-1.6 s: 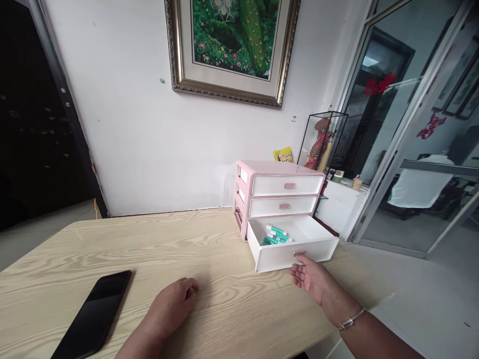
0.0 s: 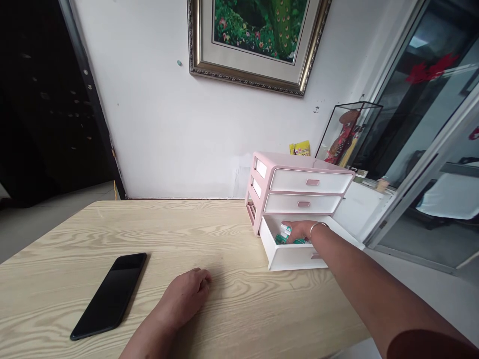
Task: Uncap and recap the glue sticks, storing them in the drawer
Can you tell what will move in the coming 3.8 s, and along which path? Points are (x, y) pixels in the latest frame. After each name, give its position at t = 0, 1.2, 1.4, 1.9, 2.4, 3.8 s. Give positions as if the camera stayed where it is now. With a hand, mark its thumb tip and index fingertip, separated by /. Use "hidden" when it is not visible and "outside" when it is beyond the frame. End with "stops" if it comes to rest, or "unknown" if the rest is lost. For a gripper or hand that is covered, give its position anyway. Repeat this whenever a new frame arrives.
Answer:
left hand: (203, 284)/(211, 286) (203, 284)/(211, 285) (203, 285)/(211, 286) (203, 284)/(211, 286) (203, 259)/(203, 250) (219, 294)/(210, 259)
right hand: (287, 248)/(281, 224) (285, 250)/(276, 224) (290, 248)/(276, 226) (298, 235)/(280, 212) (227, 285)/(224, 245) (221, 271)/(219, 263)

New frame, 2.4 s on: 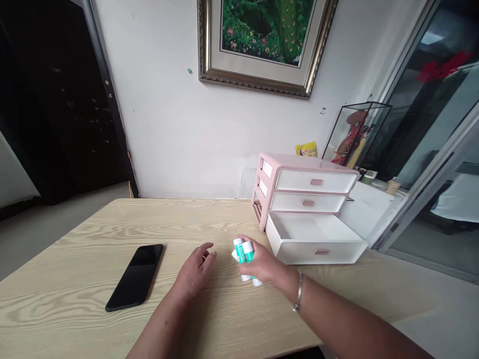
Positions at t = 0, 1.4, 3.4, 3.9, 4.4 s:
left hand: (213, 251)/(212, 243) (228, 281)/(219, 251) (226, 286)/(222, 258) (227, 285)/(222, 259) (228, 292)/(221, 256)
right hand: (235, 273)/(233, 238) (230, 261)/(227, 255) (291, 245)/(291, 239) (289, 225)/(289, 223) unknown

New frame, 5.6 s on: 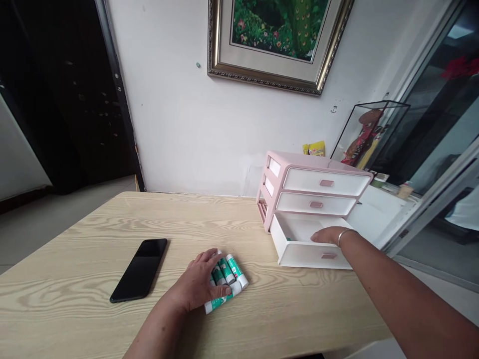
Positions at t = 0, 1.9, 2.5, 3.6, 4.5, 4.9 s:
white bottom drawer with pink handle: (322, 244) (322, 244) (322, 244) (323, 246) (308, 228) (308, 226)
green and white glue stick: hidden (288, 225) (249, 260) (247, 278) stops
left hand: (229, 292)/(225, 255) (229, 286)/(224, 255) (226, 278)/(222, 253) (227, 278)/(222, 255) (224, 279)/(222, 255) (223, 270)/(221, 251)
right hand: (312, 248)/(313, 245) (291, 228)/(285, 221) (253, 267)/(242, 244) (296, 269)/(300, 255) (290, 241)/(293, 226) (284, 247)/(286, 235)

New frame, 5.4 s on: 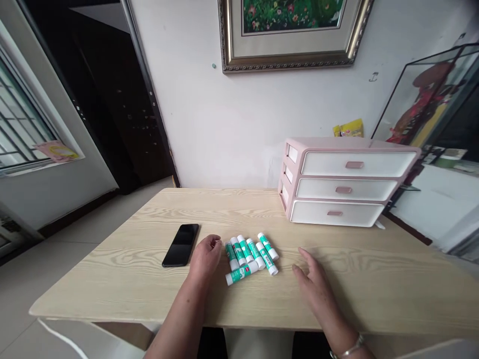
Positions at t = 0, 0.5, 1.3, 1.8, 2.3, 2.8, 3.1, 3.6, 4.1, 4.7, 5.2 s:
green and white glue stick: (242, 272) (244, 273) (247, 290) (253, 345) outside (218, 329) (203, 259) (201, 252) (196, 257) stops
green and white glue stick: (232, 256) (232, 256) (232, 256) (232, 256) (232, 256) (232, 256) (232, 256) (232, 256) (230, 257) (226, 273) (251, 320)
white glue stick cap: hidden hidden hidden hidden hidden (329, 309) (311, 279) (300, 272) (298, 271) (296, 273) (298, 275)
left hand: (219, 242)/(221, 241) (241, 279)/(239, 265) (242, 293)/(246, 283) (251, 352)/(258, 327) outside (221, 329)/(224, 311) (201, 262)/(201, 250) (201, 254)/(201, 243) (223, 263)/(234, 255) (224, 275)/(230, 272) (250, 328)/(258, 313)
right hand: (295, 264)/(296, 248) (295, 267)/(291, 255) (296, 281)/(287, 275) (266, 313)/(259, 322) (264, 341)/(252, 344) (331, 293)/(320, 289) (314, 272)/(306, 268) (301, 264)/(298, 265) (298, 265)/(297, 264) (292, 274)/(291, 260) (272, 308)/(266, 300)

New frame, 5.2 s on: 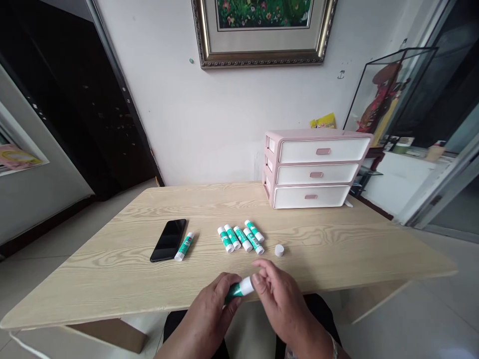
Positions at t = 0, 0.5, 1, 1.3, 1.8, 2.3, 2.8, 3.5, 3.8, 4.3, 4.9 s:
green and white glue stick: (238, 289) (248, 325) (220, 308) (202, 252) (201, 243) (197, 245) stops
green and white glue stick: (225, 239) (225, 239) (225, 239) (225, 239) (225, 239) (225, 239) (221, 240) (232, 273) (249, 312) (253, 331) (223, 296)
white glue stick cap: hidden hidden (322, 261) (297, 245) (298, 247) (295, 247) stops
left hand: (238, 299)/(245, 286) (263, 340)/(267, 330) (221, 314)/(224, 315) (204, 256)/(201, 247) (200, 248)/(199, 245) (222, 246)/(222, 237) (221, 248)/(221, 243) (229, 285)/(228, 278) (256, 326)/(257, 303) (267, 354)/(268, 331) (227, 304)/(232, 297)
right hand: (256, 277)/(251, 274) (257, 299)/(247, 303) (318, 247)/(309, 245) (297, 244)/(300, 239) (294, 246)/(297, 242) (292, 249)/(292, 243) (293, 250)/(290, 243) (282, 264)/(274, 260) (256, 284)/(252, 294) (260, 306)/(247, 307) (328, 254)/(318, 252)

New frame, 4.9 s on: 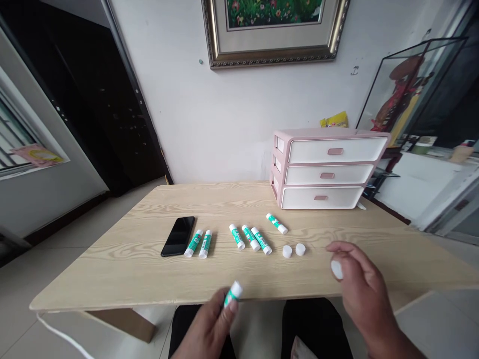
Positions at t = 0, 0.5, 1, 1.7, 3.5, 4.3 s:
green and white glue stick: (231, 296) (219, 245) (210, 244) (206, 249) stops
green and white glue stick: (237, 237) (237, 237) (237, 237) (235, 235) (243, 321) (224, 245)
white glue stick cap: (337, 269) (320, 250) (310, 243) (302, 242) stops
white glue stick cap: hidden hidden hidden hidden (338, 271) (319, 250)
left hand: (235, 304)/(239, 297) (216, 250)/(218, 246) (210, 249)/(210, 245) (242, 238)/(232, 237) (243, 315)/(246, 303) (220, 253)/(221, 249)
right hand: (339, 258)/(329, 256) (323, 240)/(321, 239) (305, 240)/(307, 235) (304, 242)/(301, 239) (330, 262)/(320, 259) (317, 244)/(322, 240)

